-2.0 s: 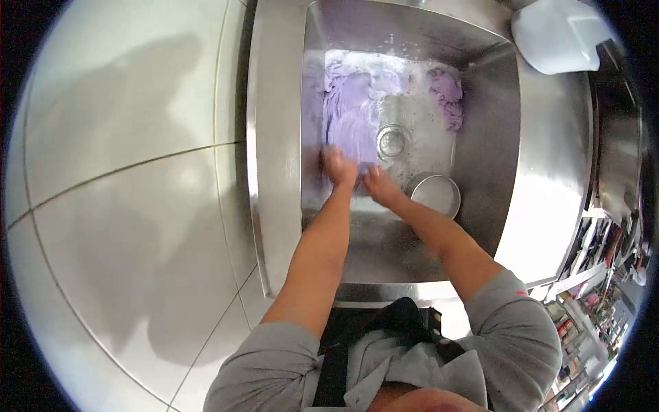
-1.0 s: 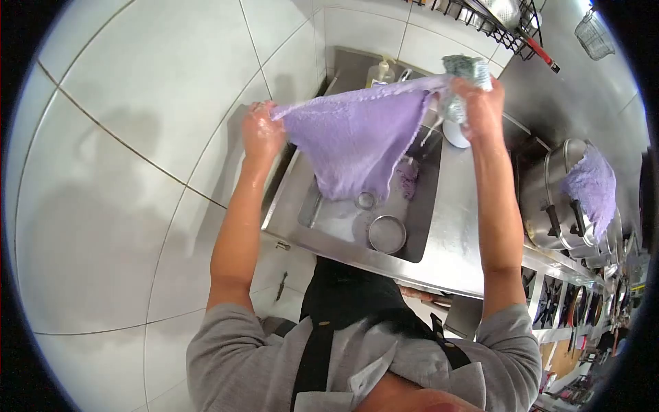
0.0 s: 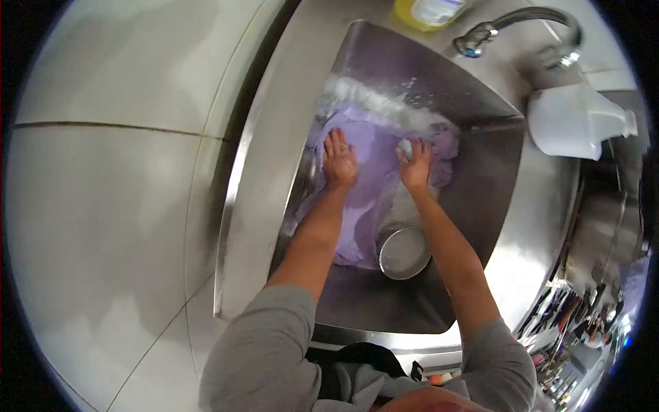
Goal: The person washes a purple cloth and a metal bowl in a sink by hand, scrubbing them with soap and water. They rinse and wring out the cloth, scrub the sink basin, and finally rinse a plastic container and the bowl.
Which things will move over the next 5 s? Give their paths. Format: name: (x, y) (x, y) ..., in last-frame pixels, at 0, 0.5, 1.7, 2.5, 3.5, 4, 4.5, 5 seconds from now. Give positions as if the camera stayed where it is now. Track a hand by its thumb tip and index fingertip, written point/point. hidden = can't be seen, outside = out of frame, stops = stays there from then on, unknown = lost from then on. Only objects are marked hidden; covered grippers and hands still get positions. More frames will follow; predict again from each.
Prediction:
large lavender cloth: (362, 180) (358, 190) (356, 185) (355, 201) (363, 192) (358, 190) (354, 187) (361, 180)
gray-green scouring sponge: (406, 150) (343, 137) (344, 117) (346, 158) (332, 159) (337, 144) (365, 117) (416, 139)
left hand: (354, 148)/(340, 129) (341, 205)/(314, 197) (349, 211)/(329, 196) (348, 194)/(332, 177) (352, 200)/(336, 181) unknown
right hand: (397, 156)/(409, 143) (342, 149)/(340, 135) (338, 139)/(336, 121) (340, 168)/(337, 154) (334, 158)/(329, 144) (338, 151)/(333, 136) (358, 152)/(352, 137) (408, 138)/(411, 135)

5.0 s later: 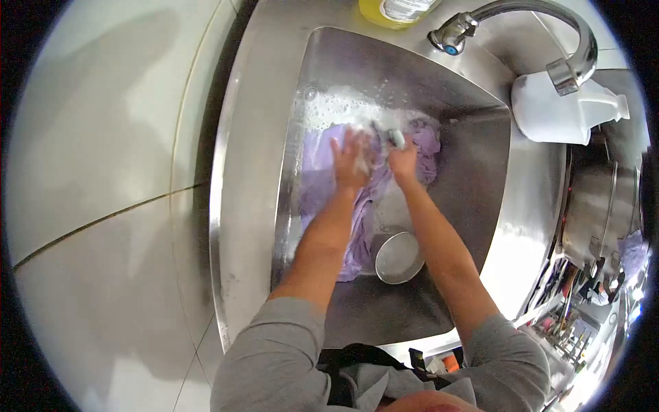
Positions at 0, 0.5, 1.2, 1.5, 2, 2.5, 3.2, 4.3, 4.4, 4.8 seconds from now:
large lavender cloth: (345, 191) (339, 211) (335, 207) (336, 208) (343, 211) (345, 215) stops
gray-green scouring sponge: (395, 139) (326, 182) (333, 129) (361, 159) (362, 161) stops
left hand: (367, 152)/(362, 128) (330, 210)/(302, 200) (329, 216)/(303, 212) (333, 180)/(315, 163) (338, 181)/(318, 164) stops
right hand: (387, 139)/(390, 134) (342, 175)/(339, 161) (340, 148)/(340, 124) (364, 172)/(359, 151) (363, 176)/(360, 155) (362, 177)/(361, 156) (362, 177)/(363, 154) (356, 180)/(369, 149) (357, 182)/(368, 152) (359, 182)/(366, 155)

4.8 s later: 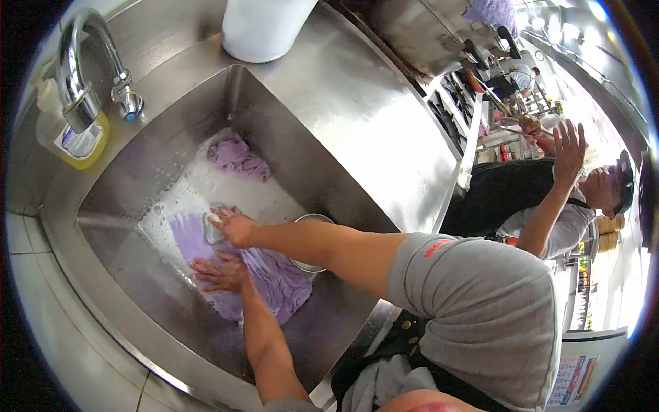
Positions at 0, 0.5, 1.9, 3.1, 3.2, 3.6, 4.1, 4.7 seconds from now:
gray-green scouring sponge: (213, 226) (214, 223) (213, 222) (201, 255) (171, 227) (199, 257) (206, 263) (193, 257)
right hand: (225, 239)/(207, 217) (231, 244)/(210, 219) (227, 244)/(214, 223) (213, 260)/(195, 261) (197, 248)/(180, 244) (208, 260)/(192, 260) (205, 261)/(191, 252) (204, 258)/(185, 261)

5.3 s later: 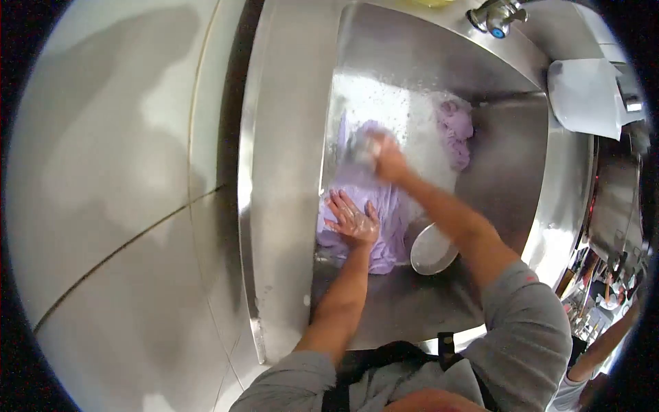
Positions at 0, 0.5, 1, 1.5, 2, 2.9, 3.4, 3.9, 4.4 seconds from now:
large lavender cloth: (366, 201) (368, 197) (369, 198) (374, 204) (368, 198) (377, 177) (376, 164) (370, 173) (377, 168)
gray-green scouring sponge: (364, 148) (386, 152) (380, 149) (339, 181) (352, 149) (403, 152) (340, 204) (380, 140) (409, 144)
left hand: (369, 201)/(339, 193) (370, 204)/(341, 195) (368, 202)/(339, 193) (368, 200)/(339, 192) (367, 202)/(337, 194) (374, 120)/(360, 96) (370, 218)/(341, 211) (369, 214)/(338, 208) (357, 193)/(338, 179)
right hand: (367, 161)/(354, 148) (393, 164)/(388, 148) (393, 140)/(389, 121) (347, 177)/(338, 163) (357, 155)/(348, 138) (405, 157)/(404, 136) (344, 195)/(330, 181) (385, 151)/(381, 129) (417, 141)/(418, 121)

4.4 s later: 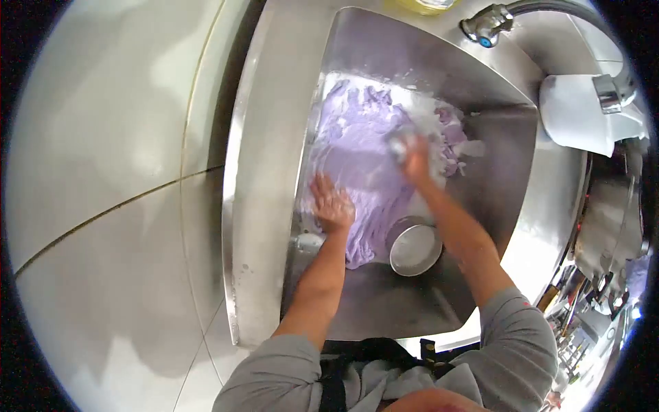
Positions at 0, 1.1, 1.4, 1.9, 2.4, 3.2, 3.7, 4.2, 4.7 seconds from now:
large lavender cloth: (366, 165) (367, 162) (370, 165) (370, 156) (368, 162) (360, 173) (372, 164) (359, 180) (360, 179)
gray-green scouring sponge: (399, 145) (360, 162) (389, 136) (330, 197) (404, 131) (333, 138) (415, 126) (398, 144) (354, 156)
left hand: (344, 189)/(326, 172) (346, 193)/(324, 182) (353, 157)/(339, 138) (349, 218)/(327, 203) (359, 150)/(351, 128) (349, 205)/(325, 192) (370, 130)/(370, 112) (344, 196)/(327, 180) (345, 199)/(322, 187)
right hand: (407, 142)/(410, 124) (375, 154)/(364, 131) (383, 162)/(373, 145) (345, 156)/(336, 136) (399, 142)/(404, 124) (333, 156)/(322, 141) (401, 137)/(407, 122) (382, 161)/(382, 144) (372, 147)/(369, 128)

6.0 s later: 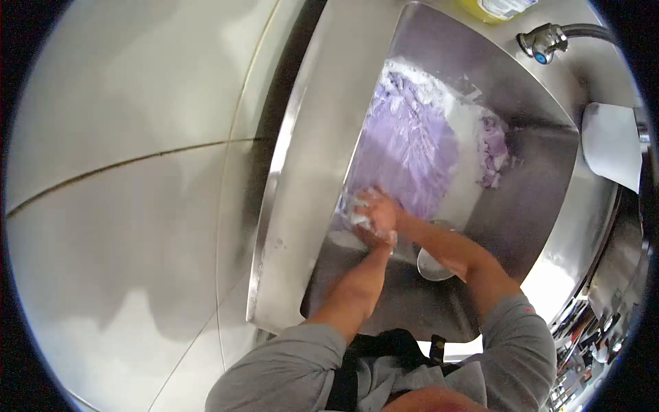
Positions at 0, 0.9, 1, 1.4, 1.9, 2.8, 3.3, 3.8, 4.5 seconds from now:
large lavender cloth: (402, 154) (399, 145) (402, 147) (387, 159) (393, 154) (414, 143) (414, 146) (411, 131) (402, 110)
gray-green scouring sponge: (358, 209) (458, 140) (446, 148) (388, 152) (372, 159) hidden hidden hidden hidden
left hand: (389, 214)/(363, 204) (422, 160)/(422, 137) (400, 155)/(396, 133) (382, 198)/(365, 181) (390, 199)/(367, 183) (405, 105)/(398, 102) (404, 109)/(398, 105) (417, 129)/(402, 104) (411, 116)/(407, 114)
right hand: (379, 183)/(379, 168) (447, 142)/(458, 126) (448, 153)/(459, 141) (397, 161)/(394, 148) (395, 144)/(389, 128) (360, 184)/(361, 165) (352, 198)/(350, 181) (377, 164)/(375, 145) (364, 195)/(364, 185)

